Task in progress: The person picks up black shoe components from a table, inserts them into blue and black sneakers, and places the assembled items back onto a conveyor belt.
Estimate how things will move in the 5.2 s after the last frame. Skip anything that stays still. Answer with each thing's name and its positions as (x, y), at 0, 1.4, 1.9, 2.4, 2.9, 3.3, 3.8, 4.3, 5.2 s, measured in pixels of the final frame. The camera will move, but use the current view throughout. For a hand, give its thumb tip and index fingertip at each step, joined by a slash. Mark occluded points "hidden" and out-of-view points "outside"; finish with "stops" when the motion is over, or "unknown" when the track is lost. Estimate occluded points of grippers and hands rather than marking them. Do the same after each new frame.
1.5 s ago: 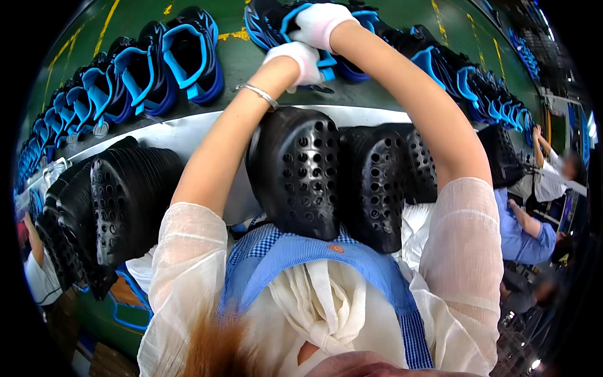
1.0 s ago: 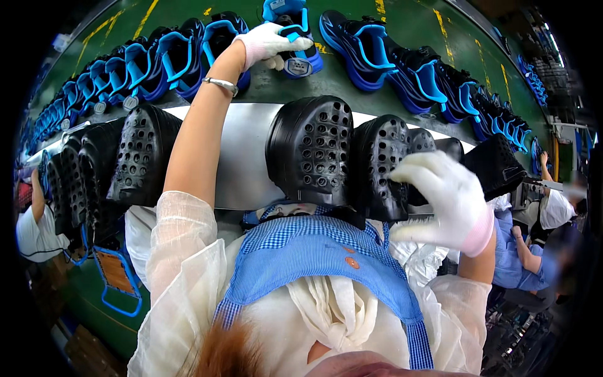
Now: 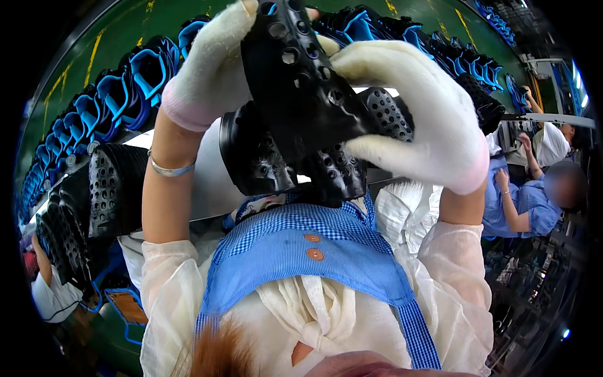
black and blue sneaker: hidden (252, 34) (261, 30) (261, 37) (284, 24) (378, 38) (492, 96) stops
black and blue sneaker: (154, 68) (154, 68) (154, 68) (154, 68) (154, 68) (306, 36) (422, 61) stops
black and blue sneaker: (118, 94) (118, 94) (118, 94) (118, 94) (118, 94) (118, 94) (233, 36) (355, 34) (355, 34)
black perforated shoe insert: (301, 80) (288, 23) (294, 26) hidden hidden hidden hidden hidden hidden
stack of black perforated shoe inserts: (485, 108) (485, 108) (485, 108) (485, 108) (485, 108) (485, 108) (480, 129) (498, 148) (474, 152)
left hand: outside/(309, 9) (267, 9)/(289, 8) (287, 65)/(288, 44) (296, 66)/(291, 67) (278, 60)/(260, 55) (281, 52)/(271, 53) (221, 32)/(232, 15) (481, 142)/(515, 142) (454, 151)/(493, 141)
right hand: (356, 138)/(345, 66) (307, 35)/(318, 28) (299, 16)/(324, 15) (268, 37)/(266, 34) (255, 45)/(253, 38) (446, 58)/(447, 51) (487, 118)/(490, 120) (484, 146)/(494, 144) (464, 128)/(478, 117)

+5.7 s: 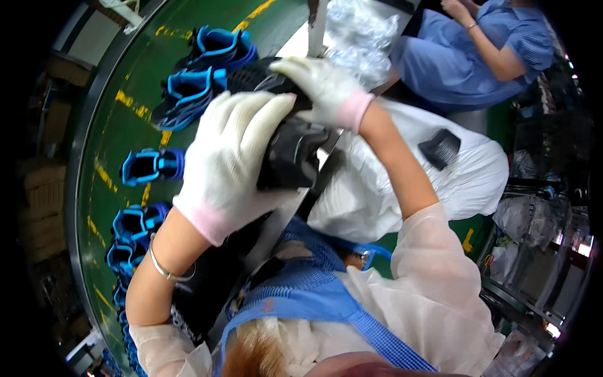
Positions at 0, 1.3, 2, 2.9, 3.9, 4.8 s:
stack of black perforated shoe inserts: (283, 153) (281, 114) (259, 121) (268, 122) (284, 82) (245, 86)
stack of black perforated shoe inserts: (264, 79) (292, 64) (301, 60) (291, 71) (313, 95) (272, 114)
left hand: (274, 182)/(291, 99) (262, 135)/(277, 62) (243, 154)/(235, 66) (259, 149)/(249, 67) (252, 109)/(258, 28) (175, 156)/(150, 76)
right hand: (294, 110)/(275, 66) (303, 97)/(325, 50) (312, 89)/(335, 50) (308, 98)/(326, 52) (319, 85)/(328, 55) (340, 93)/(349, 66)

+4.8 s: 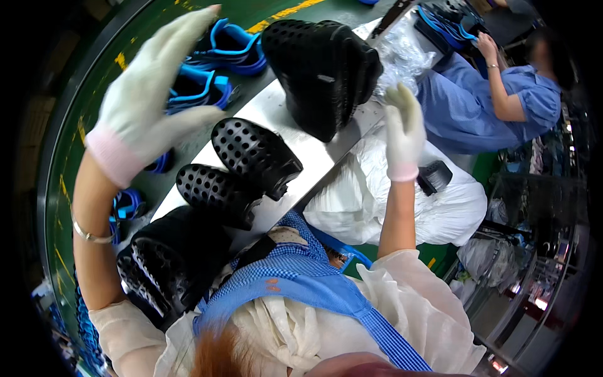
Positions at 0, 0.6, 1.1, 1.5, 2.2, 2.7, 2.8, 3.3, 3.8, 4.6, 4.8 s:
black and blue sneaker: (127, 205) (127, 205) (127, 205) (127, 205) (125, 176) (126, 182) (126, 181) (118, 183) (134, 177) (106, 187) (106, 187)
black perforated shoe insert: hidden (146, 294) (146, 294) (146, 294) (146, 294) (146, 294) (146, 294) (147, 289) (149, 295) (101, 303) (93, 293)
left hand: (218, 104)/(239, 8) (89, 254)/(67, 225) (121, 251)/(115, 245) (105, 246)/(99, 242) (128, 200)/(124, 191) (126, 205)/(121, 195) (128, 203)/(122, 194) (111, 201)/(111, 195) (139, 206)/(131, 187) (71, 310)/(77, 271) (69, 295)/(67, 258)
right hand: (381, 105)/(394, 84) (348, 178)/(334, 154) (267, 200)/(257, 175) (192, 230)/(176, 216) (196, 231)/(184, 213) (222, 232)/(209, 220) (197, 270)/(181, 255) (187, 309)/(164, 302) (186, 311)/(166, 306) (134, 340)/(123, 323) (118, 326)/(107, 305)

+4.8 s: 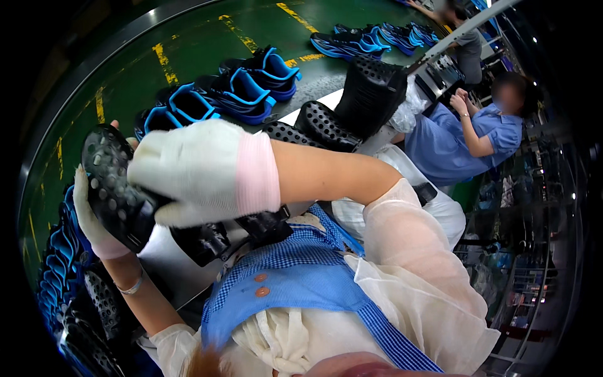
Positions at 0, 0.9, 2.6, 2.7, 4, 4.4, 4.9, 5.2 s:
black and blue sneaker: (156, 121) (156, 121) (148, 146) (149, 145) (130, 163) (122, 165) (111, 173) (105, 177)
black perforated shoe insert: (117, 187) (144, 157) hidden hidden hidden hidden hidden hidden
black perforated shoe insert: (227, 188) (227, 188) (227, 188) (227, 188) (227, 188) (245, 194) (154, 172) (137, 162)
left hand: (81, 167)/(112, 128) (109, 150)/(122, 144) (177, 158)/(176, 155) (180, 160)/(177, 157) (148, 173)/(141, 169) (140, 174)/(131, 149) (94, 161)/(143, 133) (118, 161)/(136, 136)
right hand: (161, 217)/(159, 184) (147, 167)/(160, 148) (149, 142)/(159, 136) (150, 143)/(158, 137) (247, 192)/(237, 172) (285, 224)/(263, 183) (209, 190)/(182, 146) (173, 167)/(153, 146)

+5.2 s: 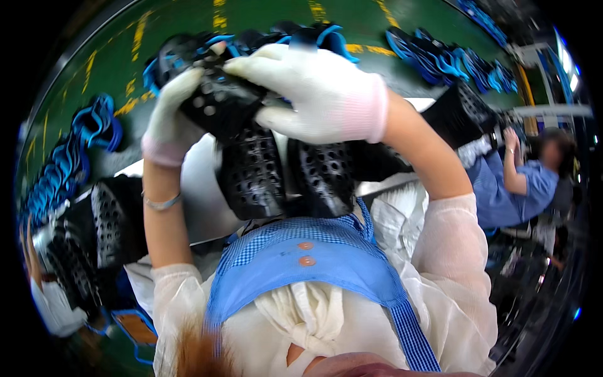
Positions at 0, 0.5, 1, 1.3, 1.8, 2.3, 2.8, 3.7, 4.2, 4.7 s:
black and blue sneaker: (231, 79) (231, 79) (207, 67) (206, 66) (206, 67) (199, 69) (196, 76) (191, 95) (149, 97) (149, 97)
black perforated shoe insert: (209, 85) (212, 59) (226, 62) (212, 62) (217, 63) hidden hidden hidden hidden hidden
black perforated shoe insert: (253, 174) (253, 174) (253, 174) (253, 174) (253, 174) (253, 174) (253, 174) (253, 166) (245, 159) (209, 85)
left hand: (186, 75)/(217, 55) (201, 55)/(217, 40) (234, 91)/(229, 79) (235, 86)/(230, 84) (241, 90)/(228, 99) (235, 90)/(227, 93) (229, 89)/(222, 97) (206, 97)/(188, 77) (179, 81)/(188, 62) (154, 62)/(173, 49)
right hand: (260, 108)/(241, 75) (239, 81)/(260, 61) (232, 60)/(266, 49) (209, 59)/(231, 48) (215, 58)/(240, 55) (212, 70)/(216, 67) (194, 59)/(199, 59) (291, 210)/(275, 171) (299, 204)/(256, 151) (225, 113)/(234, 68)

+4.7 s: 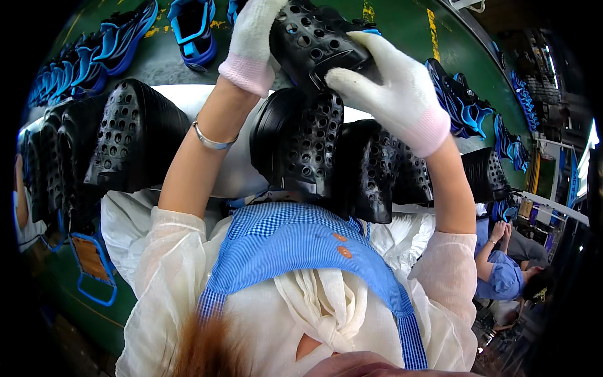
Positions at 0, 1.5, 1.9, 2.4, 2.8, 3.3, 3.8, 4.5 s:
black and blue sneaker: hidden (292, 51) (285, 44) (264, 30) (270, 24) (266, 32) (257, 35) (259, 43)
black perforated shoe insert: (316, 45) (301, 41) hidden hidden hidden hidden hidden (270, 22)
left hand: outside (290, 13)/(286, 5) (310, 71)/(301, 62) (295, 78)/(292, 64) (292, 73)/(288, 59) (287, 46)/(267, 51) (276, 71)/(265, 56) (271, 69)/(260, 53)
right hand: (331, 80)/(348, 45) (296, 38)/(317, 34) (284, 43)/(298, 39) (273, 49)/(271, 46) (269, 42)/(265, 38) (317, 22)/(327, 24) (273, 40)/(270, 37) (292, 15)/(300, 17)

